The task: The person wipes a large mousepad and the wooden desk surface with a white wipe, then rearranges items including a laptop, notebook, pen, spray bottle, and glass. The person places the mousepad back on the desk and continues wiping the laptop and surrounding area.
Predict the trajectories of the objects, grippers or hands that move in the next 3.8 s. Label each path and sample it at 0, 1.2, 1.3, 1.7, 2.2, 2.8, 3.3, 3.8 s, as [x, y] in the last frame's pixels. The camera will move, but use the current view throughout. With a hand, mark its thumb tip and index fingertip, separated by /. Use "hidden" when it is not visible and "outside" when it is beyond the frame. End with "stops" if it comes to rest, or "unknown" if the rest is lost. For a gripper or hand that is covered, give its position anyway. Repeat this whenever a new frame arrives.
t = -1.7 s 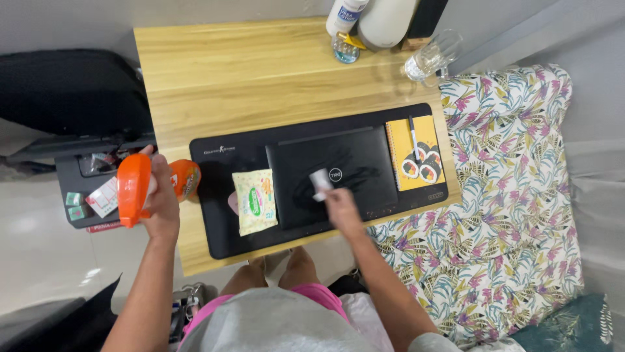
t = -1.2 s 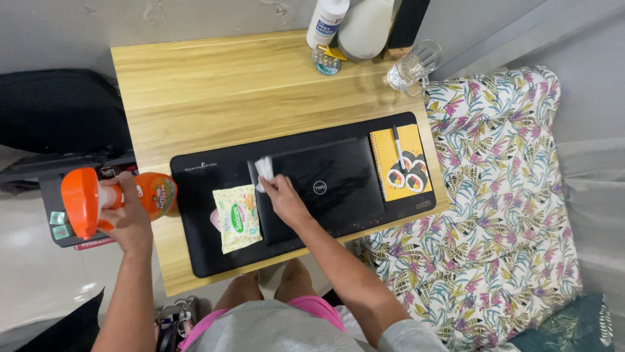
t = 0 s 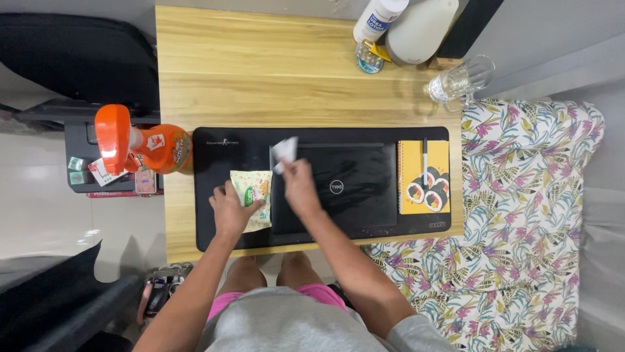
white wipe: [284, 153] [337, 188] [265, 194] [240, 136] [248, 154] [218, 210] [367, 203] [376, 201]
yellow wet wipes pack: [251, 198] [153, 243] [150, 244] [132, 252] [118, 248] [154, 244] [213, 225] [216, 226]
left hand: [260, 205]/[233, 186] [161, 240]/[160, 231] [157, 241]/[156, 232] [139, 250]/[139, 240] [124, 246]/[125, 236] [159, 243]/[160, 233] [216, 228]/[206, 217] [225, 222]/[191, 199]
right hand: [290, 174]/[286, 165] [332, 204]/[332, 205] [265, 214]/[267, 211] [239, 167]/[232, 153] [243, 181]/[237, 166] [222, 236]/[217, 224] [354, 205]/[352, 211] [370, 211]/[370, 212]

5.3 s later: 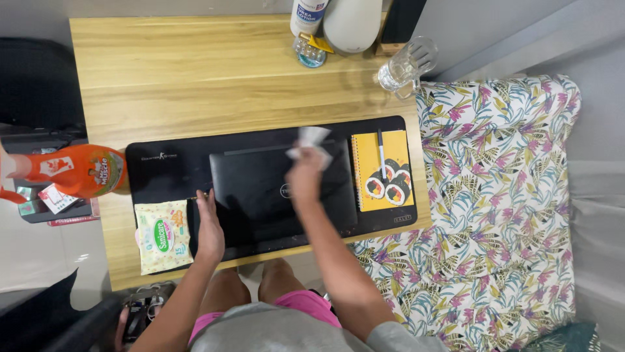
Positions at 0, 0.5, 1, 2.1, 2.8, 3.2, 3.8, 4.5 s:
white wipe: [311, 143] [354, 189] [377, 201] [248, 252] [255, 259] [135, 284] [133, 271] [131, 255]
yellow wet wipes pack: [163, 236] [163, 236] [163, 236] [172, 244] [91, 272] [17, 308] [38, 286] [47, 279]
left hand: [199, 201]/[200, 191] [250, 192]/[226, 167] [322, 278]/[314, 267] [191, 249]/[133, 236] [106, 268]/[88, 257] [32, 303]/[20, 292] [48, 287]/[47, 273] [45, 283]/[51, 270]
right hand: [299, 164]/[299, 149] [350, 197]/[352, 191] [378, 219]/[380, 203] [275, 260]/[264, 252] [270, 273]/[256, 260] [144, 299]/[125, 294] [123, 283]/[111, 273] [145, 242]/[132, 239]

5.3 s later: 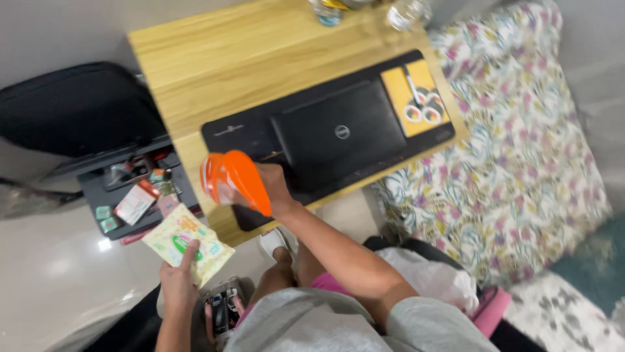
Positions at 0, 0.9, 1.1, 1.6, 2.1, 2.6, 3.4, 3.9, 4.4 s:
orange spray bottle: [232, 181] [430, 311] [442, 332] outside outside outside outside outside outside
white wipe: [226, 191] [445, 329] outside outside outside outside outside outside [390, 342]
yellow wet wipes pack: [188, 244] [388, 281] [407, 300] [440, 332] [469, 351] outside outside outside [380, 348]
left hand: [195, 243]/[189, 235] [396, 289]/[390, 276] [414, 307]/[408, 296] [446, 340]/[442, 329] outside/[469, 346] outside/[481, 350] outside outside/[475, 348] outside/[374, 324]
right hand: [223, 188]/[232, 176] [446, 331]/[459, 323] [462, 348]/[470, 350] outside outside outside outside outside [400, 348]/[400, 337]

